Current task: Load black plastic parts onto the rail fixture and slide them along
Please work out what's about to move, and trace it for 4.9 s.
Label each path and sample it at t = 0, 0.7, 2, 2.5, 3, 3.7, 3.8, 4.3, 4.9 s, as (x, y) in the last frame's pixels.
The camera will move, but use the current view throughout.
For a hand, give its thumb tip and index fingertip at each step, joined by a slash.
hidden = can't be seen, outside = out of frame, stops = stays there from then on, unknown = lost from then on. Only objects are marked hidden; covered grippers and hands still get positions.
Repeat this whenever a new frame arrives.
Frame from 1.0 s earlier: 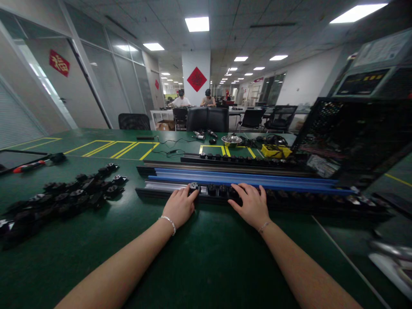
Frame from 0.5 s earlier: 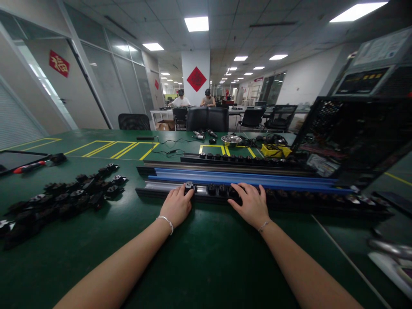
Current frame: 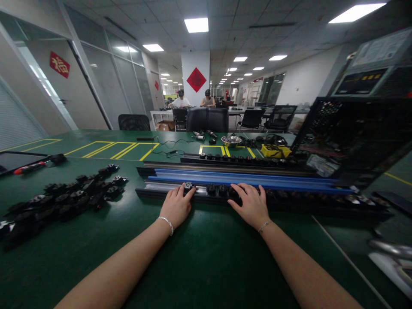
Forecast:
black plastic part with metal plate: (188, 187) (186, 187) (179, 187) (175, 187) (172, 186) (167, 186) (166, 186) (162, 185) (158, 185)
left hand: (188, 202)/(195, 188) (187, 202)/(193, 188) (186, 195)/(186, 186) (183, 193)/(182, 185) (180, 191)/(179, 186) (175, 188)/(173, 185) (174, 188)/(172, 186) (169, 186)/(169, 186) (164, 186)/(165, 186)

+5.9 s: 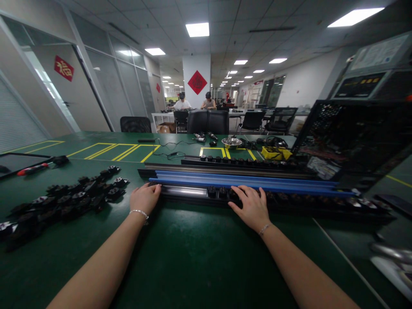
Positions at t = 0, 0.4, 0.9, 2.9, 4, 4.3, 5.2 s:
black plastic part with metal plate: (153, 185) (150, 184) (147, 185) (115, 186) (118, 189) stops
black plastic part with metal plate: (212, 193) (212, 193) (212, 193) (212, 193) (210, 191) (207, 191) (203, 190)
left hand: (160, 186)/(160, 188) (157, 185)/(157, 188) (153, 184)/(153, 189) (127, 184)/(124, 182) (214, 193)/(211, 186) (211, 194)/(207, 187) (205, 192)/(202, 187)

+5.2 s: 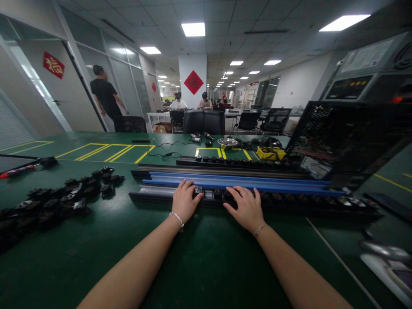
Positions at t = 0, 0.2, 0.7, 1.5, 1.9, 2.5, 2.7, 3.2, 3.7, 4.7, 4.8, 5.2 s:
black plastic part with metal plate: (198, 191) (198, 192) (196, 191) (193, 192) (192, 191) (190, 191) (189, 191) (188, 190) (185, 191) (182, 189) stops
left hand: (200, 194)/(197, 188) (200, 194)/(197, 188) (198, 193)/(195, 188) (196, 193)/(194, 187) (195, 193)/(193, 187) (192, 192)/(191, 187) (191, 191)/(190, 188) (192, 192)/(185, 190) (187, 191)/(182, 190) (184, 191)/(179, 189) stops

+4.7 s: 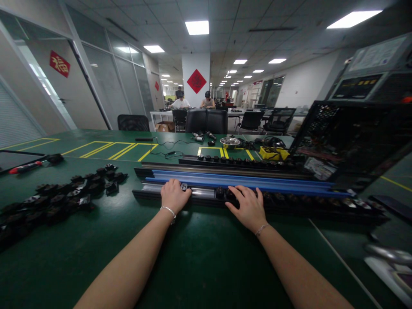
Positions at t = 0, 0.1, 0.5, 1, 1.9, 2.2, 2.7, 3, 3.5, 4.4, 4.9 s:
black plastic part with metal plate: (184, 188) (184, 189) (183, 188) (181, 188) (177, 187) (173, 187) (172, 187) (166, 186) (160, 185) (152, 184) (147, 183)
left hand: (187, 189)/(182, 188) (187, 189)/(182, 188) (186, 189)/(181, 188) (184, 189)/(180, 188) (179, 189)/(175, 187) (176, 188)/(171, 187) (174, 188)/(169, 187) (170, 187)/(164, 186) (164, 187)/(159, 184) (156, 186)/(151, 185) (152, 186)/(147, 184)

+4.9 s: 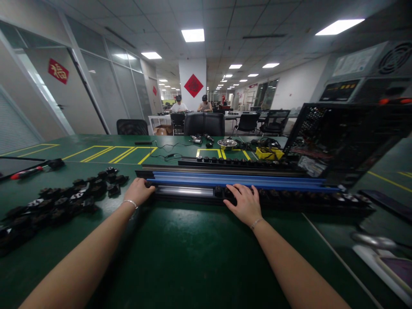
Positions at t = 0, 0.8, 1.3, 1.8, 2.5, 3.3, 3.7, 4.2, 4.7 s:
black plastic part with metal plate: (148, 185) (140, 184) (129, 184) hidden hidden hidden hidden hidden hidden
black plastic part with metal plate: (218, 192) (218, 192) (218, 192) (218, 192) (218, 192) (216, 191) (213, 190) (211, 190) (209, 190)
left hand: (153, 187)/(148, 185) (146, 186)/(142, 186) (136, 185)/(132, 190) (110, 196)/(100, 196) (182, 188)/(182, 179) (221, 194)/(217, 187) (219, 194)/(214, 187) (215, 193)/(212, 187) (212, 193)/(210, 187)
right hand: (227, 199)/(228, 187) (227, 200)/(227, 187) (227, 199)/(228, 187) (227, 199)/(228, 187) (231, 201)/(227, 187) stops

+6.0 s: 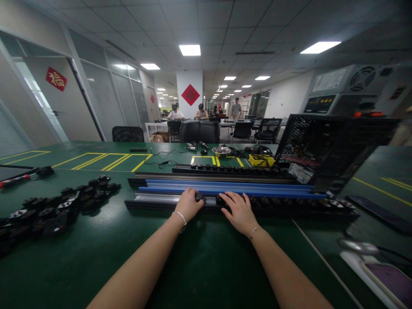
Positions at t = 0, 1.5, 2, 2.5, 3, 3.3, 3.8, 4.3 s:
black plastic part with metal plate: (198, 197) (192, 197) (189, 196) (184, 197) (179, 197) (177, 197) (170, 195) (164, 195)
left hand: (200, 200)/(198, 195) (194, 199)/(191, 196) (191, 199)/(189, 195) (186, 199)/(184, 195) (181, 198)/(179, 195) (179, 198)/(177, 195) (172, 198)/(170, 195) (167, 197)/(165, 194)

